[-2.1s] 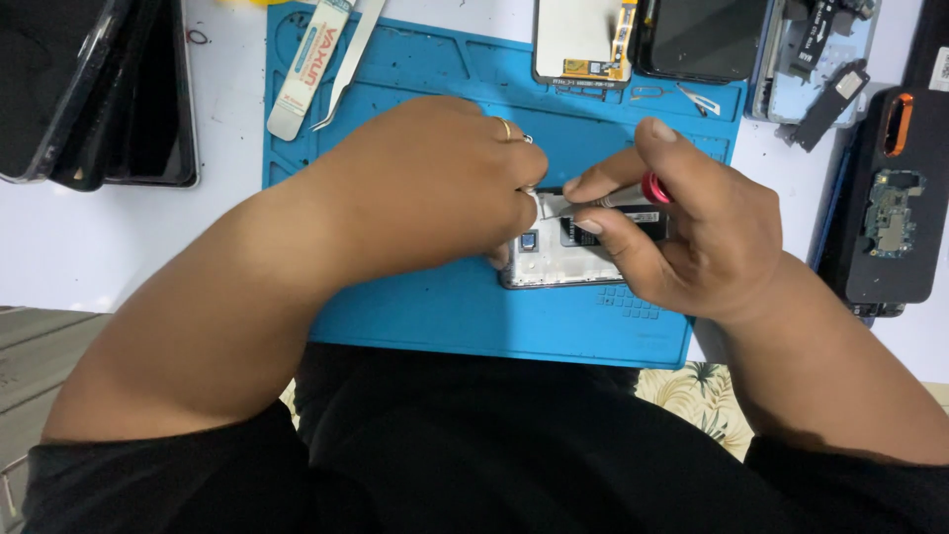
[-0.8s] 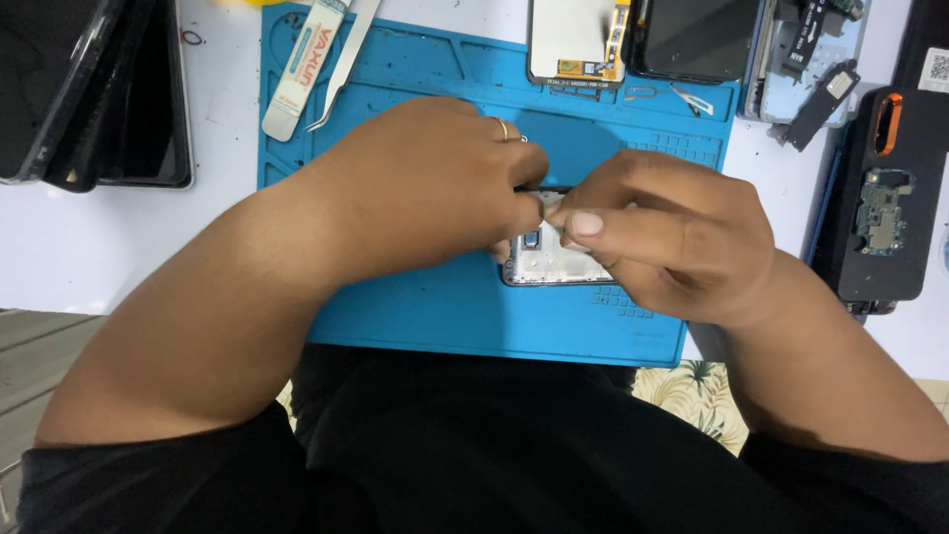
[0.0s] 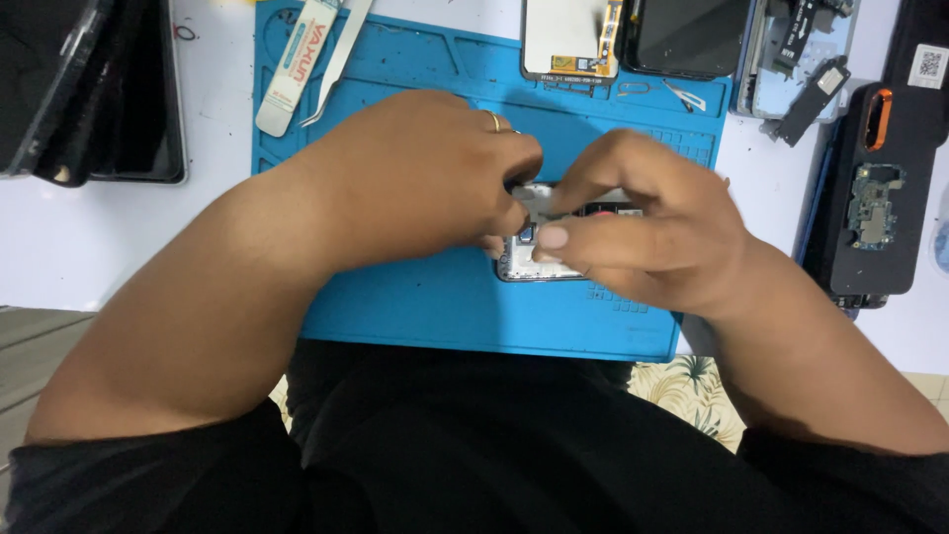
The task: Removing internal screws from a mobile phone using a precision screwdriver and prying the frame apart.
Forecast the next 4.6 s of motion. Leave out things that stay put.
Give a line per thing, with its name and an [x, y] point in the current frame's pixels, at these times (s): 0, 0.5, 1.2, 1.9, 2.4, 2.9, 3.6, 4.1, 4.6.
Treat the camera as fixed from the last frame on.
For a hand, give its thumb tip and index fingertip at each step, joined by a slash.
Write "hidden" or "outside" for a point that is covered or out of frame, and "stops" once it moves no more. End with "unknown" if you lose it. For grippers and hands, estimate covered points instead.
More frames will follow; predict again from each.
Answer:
opened Samsung phone: [581, 223] [583, 228] [584, 238] [587, 227] [584, 246] [587, 234] [595, 231] stops
precision screwdriver with red cap: [593, 212] [573, 216] [546, 223] [574, 232] [587, 219] [602, 206] [707, 111] [727, 94] [728, 89]
left hand: [490, 222]/[464, 212] [492, 234]/[460, 224] [493, 245]/[474, 224] [493, 242]/[483, 222] [491, 239]/[468, 220] [494, 246]/[477, 219] [508, 176]/[501, 210] [534, 153]/[532, 171] [490, 99]/[508, 97]
right hand: [556, 227]/[549, 238] [555, 232]/[559, 233] [572, 211]/[554, 242] [575, 245]/[556, 256] [586, 225]/[581, 229] [610, 210]/[598, 172] [705, 120]/[827, 2] [725, 91]/outside [727, 87]/[819, 3]

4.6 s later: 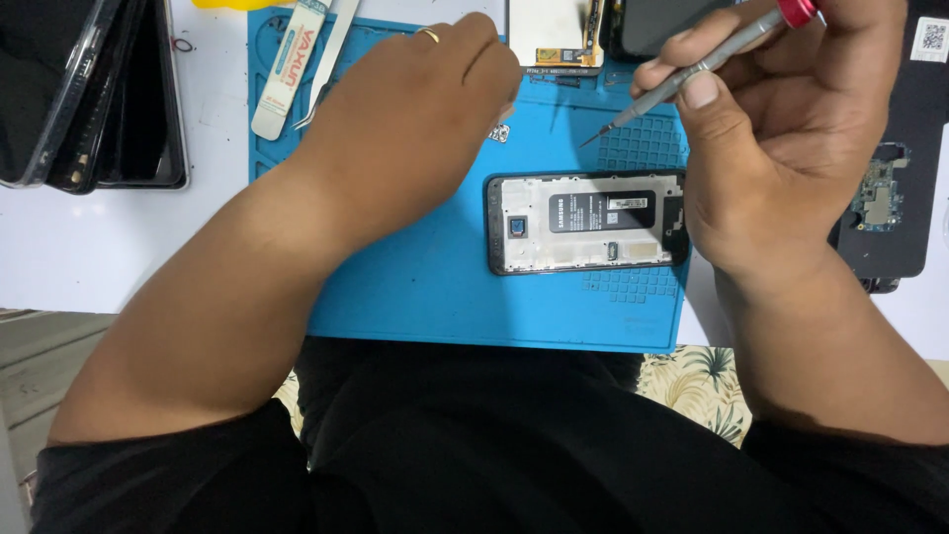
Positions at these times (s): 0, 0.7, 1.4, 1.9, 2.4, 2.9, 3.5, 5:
opened Samsung phone: [587, 223] [587, 223] [587, 223] [577, 228] [568, 230] [555, 243] [543, 250] [567, 234]
precision screwdriver with red cap: [697, 70] [661, 95] [593, 149] [575, 180] hidden hidden hidden hidden
left hand: [475, 96]/[492, 93] [454, 107]/[496, 109] [493, 152]/[478, 171] [494, 164]/[483, 178] [496, 177]/[481, 189] [513, 180]/[485, 187] [523, 192]/[483, 190] [494, 171]/[478, 188]
right hand: [699, 69]/outside [655, 102]/outside [587, 153]/[628, 75] [546, 186]/[576, 141] [547, 181]/[542, 155] [536, 180]/[523, 168] [517, 201]/[521, 188] [554, 185]/[546, 172]

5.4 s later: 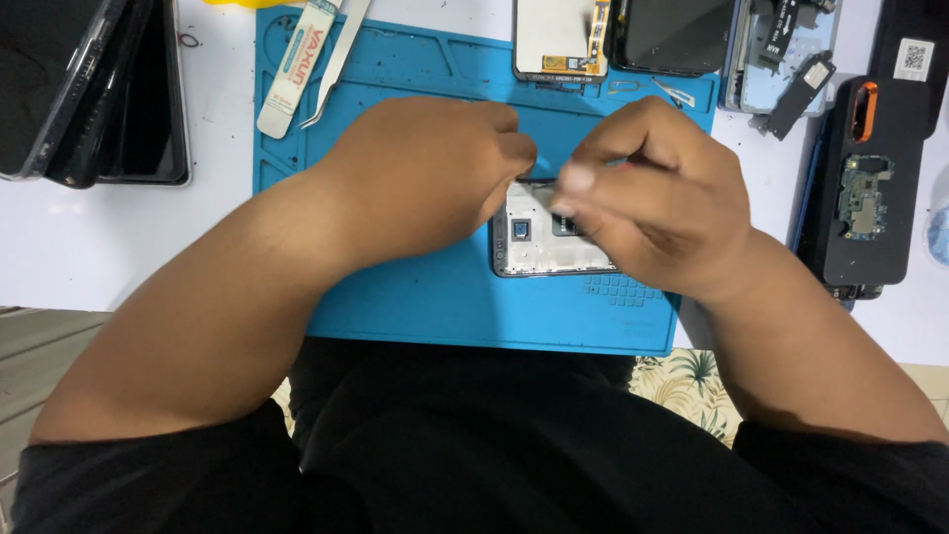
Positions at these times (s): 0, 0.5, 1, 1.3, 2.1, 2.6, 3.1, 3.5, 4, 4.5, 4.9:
opened Samsung phone: [575, 234] [584, 229] [591, 227] [594, 227] [594, 227] [594, 227] [608, 224] [607, 232] [597, 225] [503, 53] [533, 76]
precision screwdriver with red cap: [546, 187] [593, 170] [639, 149] [701, 105] [716, 92] [741, 80] [812, 57] [822, 60] [815, 97] [671, 62] [651, 93]
left hand: [489, 172]/[478, 191] [499, 172]/[491, 184] [537, 196]/[527, 171] [499, 130]/[494, 124] [488, 135]/[488, 134] [507, 151]/[533, 120] [560, 285]/[593, 172] [561, 299]/[566, 202] [577, 194]/[575, 205] outside/[465, 13] [488, 44]/[518, 25]
right hand: [563, 195]/[568, 171] [591, 183]/[598, 128] [626, 162]/[724, 60] [675, 118]/[833, 16] [683, 103]/outside [723, 83]/outside [764, 60]/outside [779, 55]/outside [900, 40]/[880, 1] [667, 75]/[663, 47] [581, 153]/[560, 145]

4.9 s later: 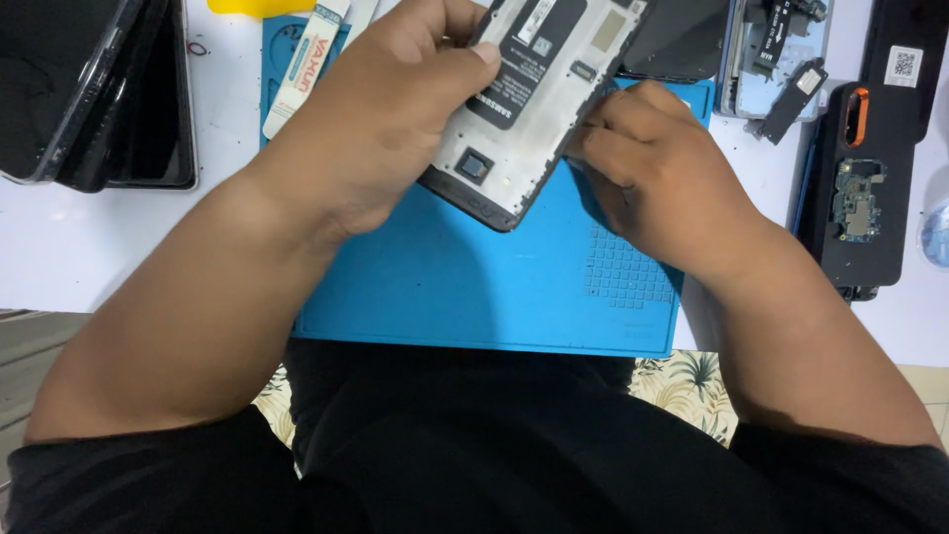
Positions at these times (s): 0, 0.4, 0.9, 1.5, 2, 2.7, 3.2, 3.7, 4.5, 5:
opened Samsung phone: [534, 82] [528, 89] [482, 62] [483, 46] [484, 57] [482, 58] [488, 77] [511, 103] [536, 126] [540, 134]
precision screwdriver with red cap: [639, 104] [617, 133] [590, 169] stops
metal SIM ejector pin: [622, 97] [622, 97] [622, 97] [622, 97] [622, 97] [626, 106] [644, 94] [619, 145] stops
left hand: [489, 51]/[518, 34] [491, 71]/[513, 48] [477, 30]/[491, 12] [459, 9]/outside [466, 18]/outside [463, 17]/outside [501, 34]/[501, 14] [551, 58]/[540, 55] [578, 111]/[579, 78] [584, 127]/[582, 81]
right hand: [579, 157]/[559, 149] [582, 144]/[589, 130] [684, 68]/[673, 53] [658, 103]/[645, 82] [638, 113]/[638, 102] [647, 113]/[647, 108] [658, 94]/[660, 103] [623, 163]/[617, 147] [637, 157]/[667, 149] [626, 156]/[653, 155]

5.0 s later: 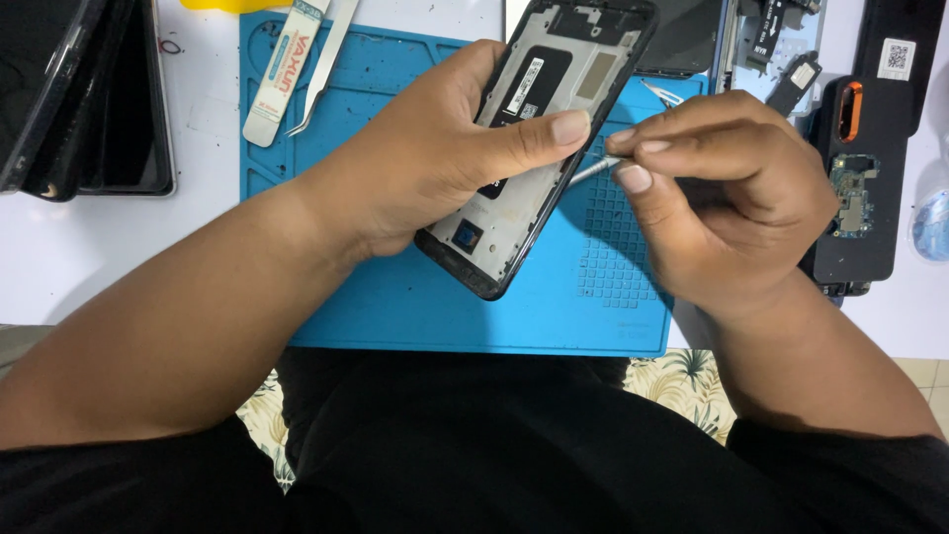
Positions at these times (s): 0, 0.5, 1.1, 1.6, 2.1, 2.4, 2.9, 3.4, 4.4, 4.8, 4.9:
opened Samsung phone: [534, 145] [527, 133] [528, 131] [511, 100] [526, 112] [529, 113] [532, 122] [533, 125] [516, 117] [512, 112] [510, 107]
metal SIM ejector pin: [620, 157] [608, 156] [598, 156] hidden hidden hidden [614, 172] [620, 171] hidden hidden hidden
small SIM card tray: hidden hidden hidden hidden hidden hidden hidden [567, 177] [577, 160] [569, 154] [574, 151]
left hand: [579, 135]/[576, 83] [573, 128]/[548, 74] [573, 131]/[544, 66] [552, 103]/[515, 55] [562, 118]/[491, 89] [563, 130]/[506, 80] [566, 145]/[496, 98] [561, 141]/[501, 104] [549, 113]/[506, 73] [547, 109]/[510, 60] [545, 103]/[502, 58]
right hand: [622, 160]/[649, 160] [612, 156]/[630, 165] [601, 168]/[618, 168] [630, 147]/[598, 158] [589, 157]/[576, 173] [579, 161]/[580, 189] [580, 167]/[575, 191] [587, 172]/[586, 195] [604, 160]/[597, 186] [587, 145]/[592, 179] [592, 141]/[597, 174]

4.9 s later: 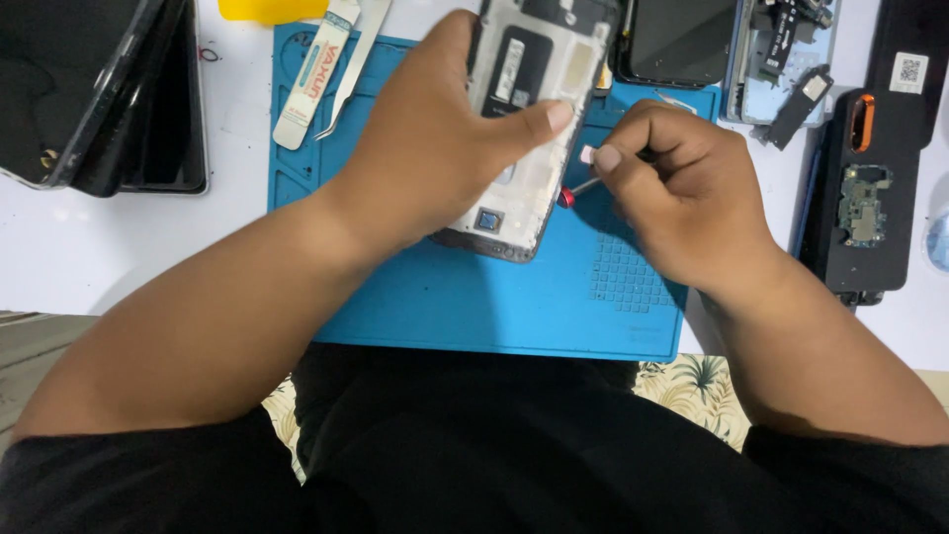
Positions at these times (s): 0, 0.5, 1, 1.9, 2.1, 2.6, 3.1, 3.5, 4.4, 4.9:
opened Samsung phone: [528, 111] [440, 53] [436, 53] [470, 76] [488, 98] [506, 128] [510, 144] [509, 137] [511, 134] [509, 116]
metal SIM ejector pin: hidden hidden hidden [596, 79] [606, 77] [617, 106] [631, 97] [627, 93] [613, 105] [631, 83]
small SIM card tray: [589, 154] [603, 132] [535, 136] [543, 135] hidden hidden hidden hidden hidden hidden
left hand: [562, 107]/[521, 65] outside/[404, 0] outside/[377, 13] [500, 26]/outside [531, 58]/[527, 35] [559, 81]/[561, 72] [565, 108]/[562, 89] [561, 110]/[557, 76] [569, 116]/[543, 72] [561, 90]/[517, 52]
right hand: [606, 146]/[610, 177] [620, 121]/[627, 161] [551, 129]/[565, 150] [618, 71]/[601, 65] [602, 91]/[629, 71] [632, 113]/[642, 99] [642, 101]/[656, 92] [638, 94]/[652, 83] [613, 108]/[621, 109] [638, 86]/[646, 94]

